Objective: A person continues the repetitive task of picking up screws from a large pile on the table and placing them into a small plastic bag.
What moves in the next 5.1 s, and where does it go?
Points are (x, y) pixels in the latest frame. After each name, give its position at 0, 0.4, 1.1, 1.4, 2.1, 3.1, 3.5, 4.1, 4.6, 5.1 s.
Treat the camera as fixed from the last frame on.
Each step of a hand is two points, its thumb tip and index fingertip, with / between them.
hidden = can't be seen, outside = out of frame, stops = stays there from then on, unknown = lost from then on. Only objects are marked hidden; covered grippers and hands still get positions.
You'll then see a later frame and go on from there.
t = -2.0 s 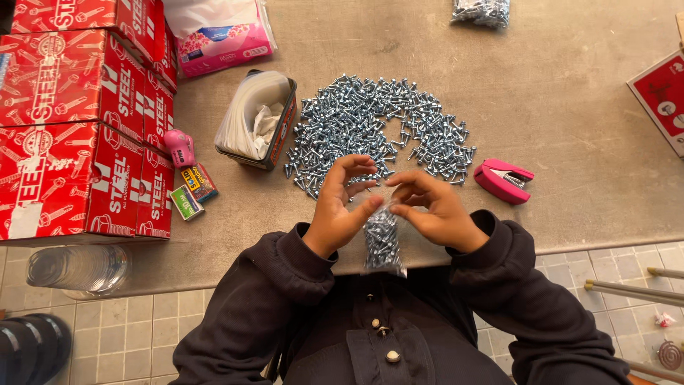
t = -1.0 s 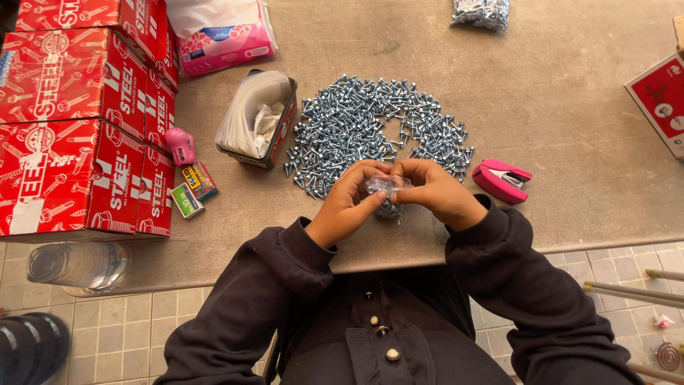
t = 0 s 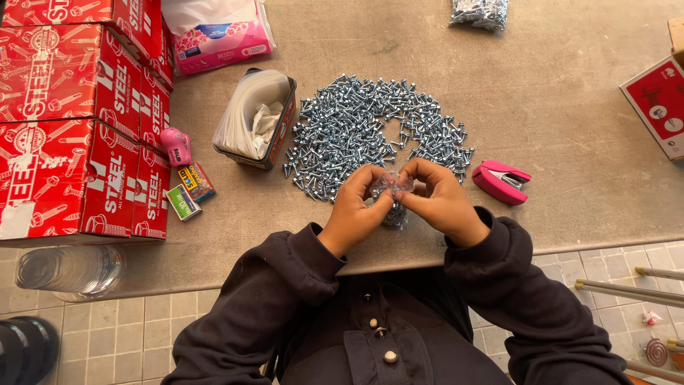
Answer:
small clear plastic bag of screws: (393, 203) (394, 206) (393, 209) (386, 210) (388, 206) (390, 204) (386, 205) (385, 213) stops
left hand: (392, 190)/(390, 184) (391, 189)/(390, 187) (396, 196)/(393, 188) (394, 198)/(389, 174) (384, 185)/(386, 189) (387, 189)/(387, 180) (385, 181)/(388, 174) (364, 179)/(378, 183) (377, 184)/(387, 181) (376, 184)/(385, 187)
right hand: (392, 195)/(397, 185) (401, 189)/(403, 181) (407, 191)/(414, 178) (406, 188)/(410, 175) (397, 192)/(401, 193) (411, 176)/(407, 175) (397, 186)/(402, 175) (412, 187)/(411, 191) (407, 188)/(407, 177) (411, 189)/(408, 195)

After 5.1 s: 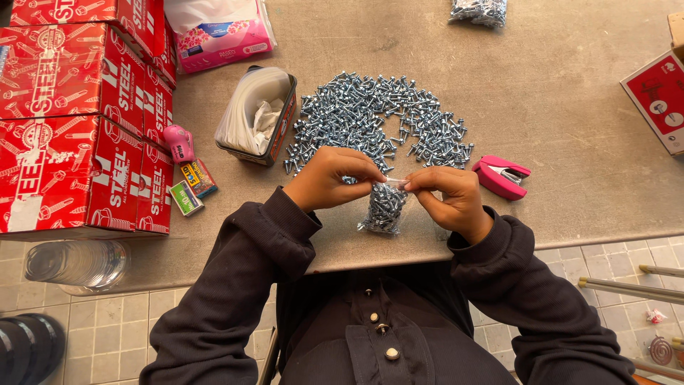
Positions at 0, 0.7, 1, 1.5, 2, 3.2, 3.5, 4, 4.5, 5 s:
small clear plastic bag of screws: (384, 209) (384, 209) (382, 209) (382, 208) (381, 211) (399, 207) stops
left hand: (376, 178)/(384, 181) (373, 183)/(382, 184) (369, 181)/(378, 184) (374, 180)/(381, 179) (361, 188)/(373, 194) (392, 183)/(383, 183) (389, 184)/(389, 183) (399, 196)/(404, 179) (391, 185)/(390, 187) (387, 191)/(393, 195)
right hand: (411, 183)/(408, 189) (409, 186)/(406, 186) (414, 189)/(403, 193) (407, 185)/(401, 185) (407, 197)/(398, 195) (420, 190)/(421, 189) (426, 189)/(422, 188) (427, 192)/(420, 187) (427, 189)/(420, 183) (427, 202)/(420, 197)

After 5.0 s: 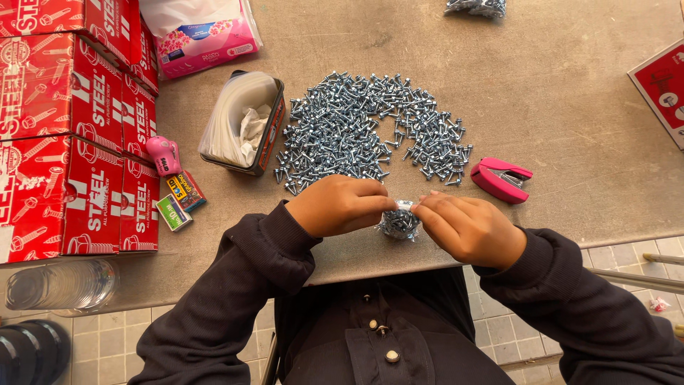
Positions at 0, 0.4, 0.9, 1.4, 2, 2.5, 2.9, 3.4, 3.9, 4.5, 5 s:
small clear plastic bag of screws: (399, 220) (400, 221) (401, 222) (402, 220) (408, 214) (418, 205) (414, 206) (408, 207) (399, 210) stops
large pink stapler: (500, 181) (500, 181) (500, 181) (500, 181) (487, 173) (500, 184) (457, 184) (471, 181) (439, 190) stops
left hand: (381, 204)/(388, 209) (387, 214)/(389, 214) (388, 205)/(386, 204) (398, 202)/(392, 197) (404, 192)/(404, 190) (414, 187)/(412, 189) (418, 189)/(420, 186) (404, 181)/(404, 195) (391, 196)/(396, 182) (392, 184)/(397, 180) (392, 189)/(394, 179)
right hand: (423, 216)/(416, 210) (418, 215)/(415, 212) (419, 209)/(421, 204) (423, 201)/(424, 203) (469, 185)/(479, 174) (493, 197)/(510, 189) (448, 218)/(460, 206) (464, 195)/(489, 165) (414, 210)/(416, 182) (409, 191)/(415, 184) (412, 210)/(417, 169)

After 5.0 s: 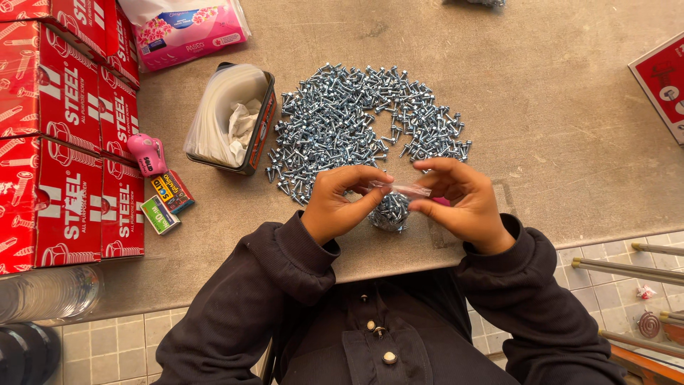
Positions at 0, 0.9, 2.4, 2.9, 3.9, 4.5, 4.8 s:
large pink stapler: (439, 201) (439, 201) (439, 201) (437, 187) (434, 160) (410, 165) (410, 174)
left hand: (388, 187)/(390, 177) (381, 182)/(391, 171) (378, 198)/(382, 200) (385, 188)/(385, 186) (390, 190)/(389, 193) (388, 195)/(390, 193) (382, 193)/(380, 194)
right hand: (409, 208)/(414, 166) (420, 188)/(420, 181) (415, 197)/(411, 201) (417, 193)/(418, 188) (462, 178)/(450, 167) (421, 186)/(436, 175) (441, 188)/(443, 156)

